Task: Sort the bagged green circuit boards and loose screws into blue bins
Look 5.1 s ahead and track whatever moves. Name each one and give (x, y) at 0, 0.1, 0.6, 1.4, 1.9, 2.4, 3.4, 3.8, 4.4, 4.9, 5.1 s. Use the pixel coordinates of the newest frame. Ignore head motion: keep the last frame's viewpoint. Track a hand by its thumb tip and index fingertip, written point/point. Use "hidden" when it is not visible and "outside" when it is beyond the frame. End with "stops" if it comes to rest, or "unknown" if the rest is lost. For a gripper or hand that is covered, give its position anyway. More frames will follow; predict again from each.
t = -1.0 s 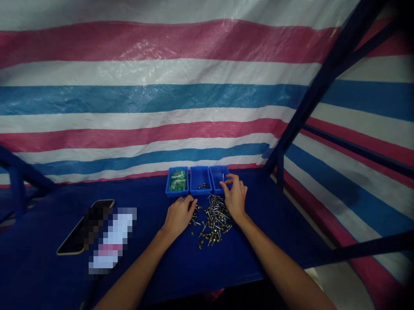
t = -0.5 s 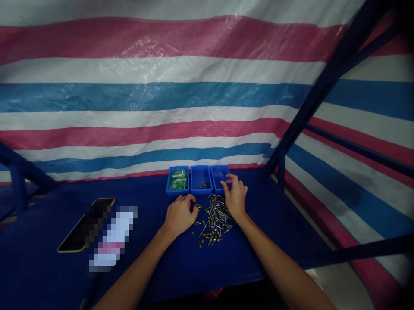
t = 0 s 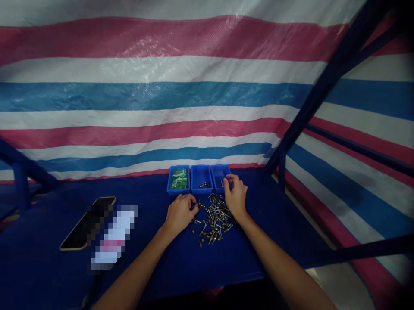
small metal screw: (195, 204) (194, 203) (197, 199) (201, 197) (201, 196) (209, 187) (215, 183) (220, 180) (222, 179) stops
left hand: (194, 204)/(195, 205) (194, 204)/(194, 206) (197, 199)/(197, 202) (198, 198)/(198, 197) stops
right hand: (226, 179)/(226, 177) (226, 180)/(226, 177) (218, 184)/(217, 184) (207, 196)/(205, 198) (207, 196)/(204, 198) (213, 188)/(212, 190) (217, 183)/(212, 182) (219, 182)/(220, 184) stops

